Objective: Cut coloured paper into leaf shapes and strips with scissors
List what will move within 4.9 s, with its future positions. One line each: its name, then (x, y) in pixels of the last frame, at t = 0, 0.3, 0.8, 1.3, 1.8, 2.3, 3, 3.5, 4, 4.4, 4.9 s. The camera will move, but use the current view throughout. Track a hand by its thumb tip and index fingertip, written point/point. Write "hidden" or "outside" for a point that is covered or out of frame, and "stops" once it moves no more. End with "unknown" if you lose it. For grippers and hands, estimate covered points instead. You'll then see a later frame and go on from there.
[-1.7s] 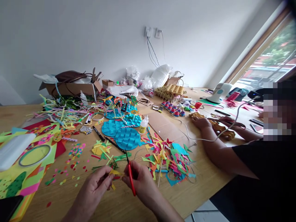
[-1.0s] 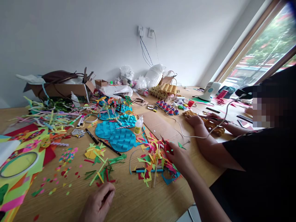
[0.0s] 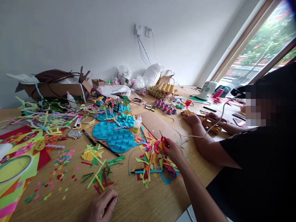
red-handled scissors: (164, 142) (172, 141) (173, 147) (148, 160) (138, 163) (128, 168) (120, 188) (114, 197) stops
small yellow paper piece: (164, 144) (164, 143) (162, 147) (134, 165) (124, 172) (112, 171) (97, 171) (97, 173) (98, 174) (98, 173) (99, 176)
left hand: (118, 198)/(117, 207) (118, 198)/(118, 206) (114, 188)/(115, 196) (134, 171)/(135, 171) (124, 176)/(122, 178) (118, 174)/(117, 176) (101, 172)/(102, 173) (101, 174)/(104, 175) (104, 175)/(106, 176) (104, 176)/(107, 176) (105, 178)/(106, 180)
right hand: (163, 146)/(162, 146) (167, 142)/(167, 144) (164, 146)/(166, 147) (137, 164)/(142, 165) (129, 170)/(132, 168) (116, 173)/(122, 171) (110, 186)/(115, 193) (107, 191)/(112, 203) (106, 191)/(113, 203) (107, 191)/(114, 203) (106, 190)/(110, 203)

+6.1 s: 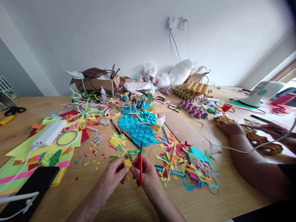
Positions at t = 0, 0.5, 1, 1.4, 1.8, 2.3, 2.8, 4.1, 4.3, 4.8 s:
red-handled scissors: (140, 164) (134, 181) (132, 181) (133, 182) (133, 182) (132, 182) (132, 182) (137, 165) (138, 163) (133, 181)
small yellow paper piece: (128, 163) (121, 156) (122, 158) (122, 158) (123, 158) (123, 161) (124, 162) (125, 164) (125, 163) (118, 157)
left hand: (132, 167)/(130, 171) (125, 159)/(126, 161) (127, 161)/(128, 163) (127, 163)/(127, 165) (128, 163)/(128, 165) (128, 165)/(132, 167) (128, 166)/(132, 167) (130, 168)/(126, 171) (130, 168)/(127, 171) (122, 161)/(121, 167)
right hand: (128, 167)/(134, 165) (130, 177)/(132, 188) (127, 176)/(130, 188) (128, 177)/(130, 189) (128, 176)/(132, 188) (128, 176)/(131, 188) (127, 176)/(130, 189) (127, 171)/(132, 167) (126, 169)/(132, 165) (128, 178)/(128, 186)

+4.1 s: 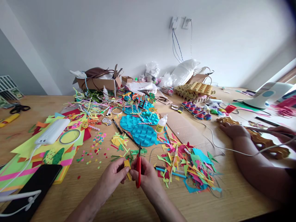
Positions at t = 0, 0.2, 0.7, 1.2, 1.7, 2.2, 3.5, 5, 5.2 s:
red-handled scissors: (139, 165) (140, 164) (134, 181) (132, 183) stops
small yellow paper piece: (127, 164) (127, 163) (120, 157) (122, 157) (123, 158) (123, 158) (124, 163) (119, 157) (120, 157)
left hand: (132, 168)/(128, 171) (132, 168)/(129, 171) (124, 161)/(124, 167) (127, 163)/(128, 166) (128, 163)/(130, 166) (129, 163)/(130, 166) (128, 166)/(129, 171) (123, 161)/(122, 166) (124, 161)/(124, 166)
right hand: (129, 171)/(134, 167) (128, 169)/(134, 166) (129, 178)/(130, 186) (128, 177)/(130, 187) (128, 177)/(129, 187) (127, 176)/(129, 187) (127, 175)/(127, 186) (127, 181)/(131, 190) (126, 179)/(130, 189)

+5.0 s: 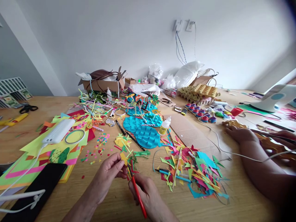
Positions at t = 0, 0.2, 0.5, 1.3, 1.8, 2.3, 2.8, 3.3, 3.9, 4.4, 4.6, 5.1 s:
red-handled scissors: (135, 185) (135, 185) (134, 184) (134, 184) (135, 184) (135, 182) (140, 171) (140, 167) (143, 161) (139, 167) stops
small yellow paper piece: (123, 158) (124, 158) (125, 158) (125, 159) (127, 162) (128, 163) (128, 165) (130, 167) (131, 167) (131, 167) (130, 164) (129, 164)
left hand: (127, 162)/(126, 167) (128, 162)/(128, 167) (130, 162)/(129, 167) (129, 162)/(128, 168) (129, 165)/(131, 171) (131, 166)/(132, 172) (131, 166)/(129, 173) (132, 169)/(129, 175) (130, 172)/(129, 175) (129, 168)/(128, 171) (131, 163)/(131, 167) (133, 166)/(131, 173)
right hand: (131, 182)/(135, 192) (130, 180)/(134, 191) (130, 179)/(133, 191) (129, 180)/(132, 192) (130, 179)/(135, 191) (130, 176)/(133, 189) (130, 175)/(134, 175) (129, 173)/(135, 169) (135, 167)/(138, 164) (135, 172)/(136, 171) (131, 169)/(136, 165) (129, 169)/(135, 166)

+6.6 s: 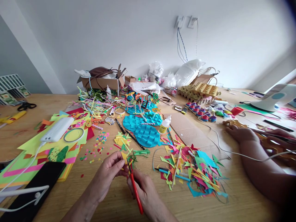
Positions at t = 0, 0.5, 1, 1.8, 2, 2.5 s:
red-handled scissors: (133, 183) (133, 183) (133, 183) (135, 184) (138, 185) (155, 191)
small yellow paper piece: (124, 157) (125, 158) (125, 157) (129, 162) (132, 163) (127, 162)
left hand: (127, 161)/(127, 166) (129, 162)/(129, 166) (128, 161)/(127, 166) (133, 165)/(135, 170) (136, 167)/(136, 172) (122, 163)/(123, 168)
right hand: (129, 178)/(132, 188) (129, 177)/(134, 189) (130, 177)/(135, 189) (132, 179)/(133, 191) (134, 178)/(136, 191) (159, 189)/(160, 193)

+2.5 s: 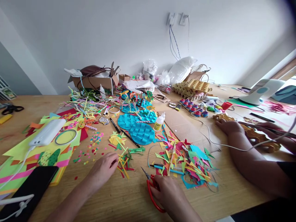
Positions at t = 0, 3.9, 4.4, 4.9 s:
red-handled scissors: (152, 187) (157, 165) (157, 165) hidden

